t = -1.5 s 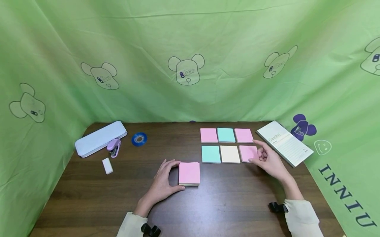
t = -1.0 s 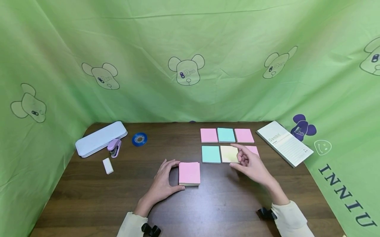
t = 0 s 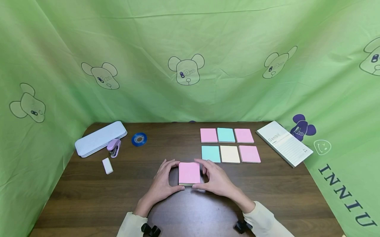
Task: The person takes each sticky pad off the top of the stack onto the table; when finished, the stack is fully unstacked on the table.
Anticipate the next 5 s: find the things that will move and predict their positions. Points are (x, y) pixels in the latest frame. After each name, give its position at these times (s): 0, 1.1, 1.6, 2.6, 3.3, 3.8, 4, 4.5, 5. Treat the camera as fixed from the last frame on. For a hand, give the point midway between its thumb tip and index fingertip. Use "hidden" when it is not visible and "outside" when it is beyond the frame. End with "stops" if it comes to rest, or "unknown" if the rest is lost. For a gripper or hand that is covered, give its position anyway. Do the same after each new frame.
pink sticky pad: (189, 172) (204, 174) (214, 175) (213, 176) stops
pink sticky pad: hidden (189, 173) (189, 173) (189, 173) (189, 173) (189, 173) (189, 173) (189, 173) (200, 171)
right hand: (196, 175) (208, 177) (218, 178) (218, 180) (210, 177) (197, 175) (194, 175) (193, 176) (204, 174)

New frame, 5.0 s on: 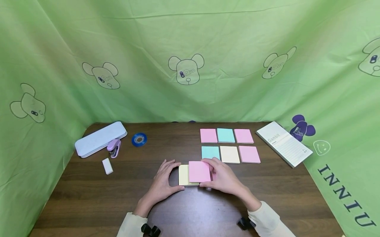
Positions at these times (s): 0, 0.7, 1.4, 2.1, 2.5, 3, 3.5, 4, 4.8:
pink sticky pad: (200, 171) (222, 175) (235, 176) stops
pale yellow sticky pad: (185, 175) (185, 175) (185, 175) (185, 175) (185, 175) (185, 175) (185, 175) (185, 175) (193, 170)
right hand: (204, 174) (227, 178) (240, 179) (240, 179) (237, 177) (222, 177) (205, 177) (195, 179) (200, 173)

